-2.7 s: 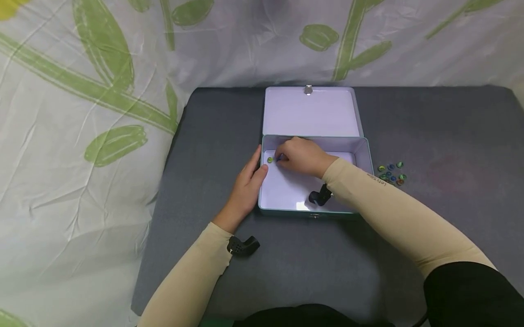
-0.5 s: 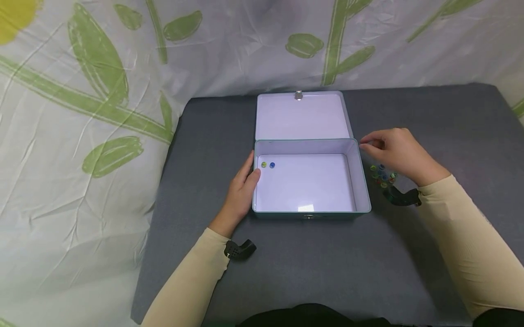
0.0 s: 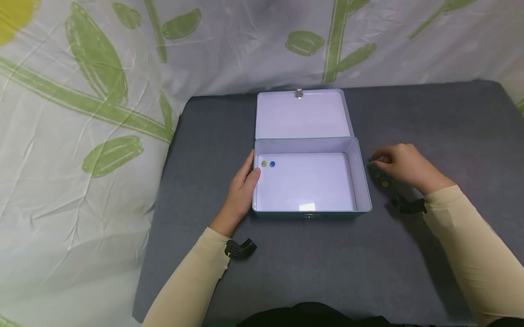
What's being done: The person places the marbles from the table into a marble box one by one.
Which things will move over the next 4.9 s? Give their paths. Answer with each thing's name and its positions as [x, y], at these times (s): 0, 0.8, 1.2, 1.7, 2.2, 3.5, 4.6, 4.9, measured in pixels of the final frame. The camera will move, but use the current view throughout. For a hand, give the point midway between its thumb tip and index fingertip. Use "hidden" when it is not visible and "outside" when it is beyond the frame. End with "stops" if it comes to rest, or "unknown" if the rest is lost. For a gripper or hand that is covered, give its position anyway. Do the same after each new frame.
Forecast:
yellow-green glass marble: [373, 166] [373, 164] [367, 146] [334, 136] [301, 143] [279, 162] [279, 166] [279, 166]
right hand: [365, 162] [367, 162] [363, 147] [330, 139] [298, 146] [277, 162] [287, 156] [308, 148]

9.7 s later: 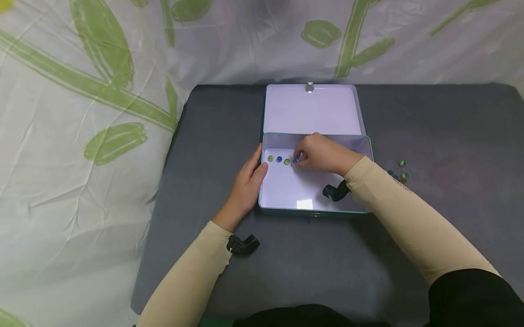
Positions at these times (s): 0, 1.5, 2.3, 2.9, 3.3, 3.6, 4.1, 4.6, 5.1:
blue glass marble: [391, 173] [391, 173] [391, 173] [391, 173] [391, 173] [392, 171] [391, 173] [392, 163] [373, 140]
right hand: [292, 164] [298, 158] [354, 143] [381, 152] [385, 165] [386, 170] [386, 172] [385, 162] [368, 144]

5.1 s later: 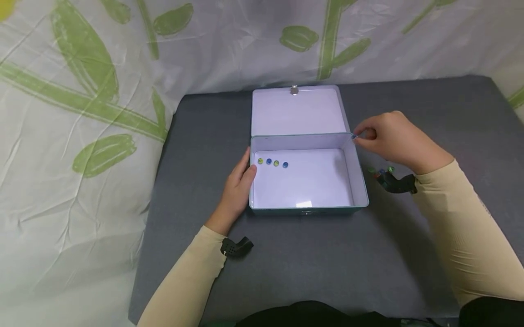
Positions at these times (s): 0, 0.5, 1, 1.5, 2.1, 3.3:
blue glass marble: [354, 136] [323, 138] [301, 150] [297, 160] stops
right hand: [350, 141] [320, 142] [298, 152] [294, 160] [294, 165] [351, 147]

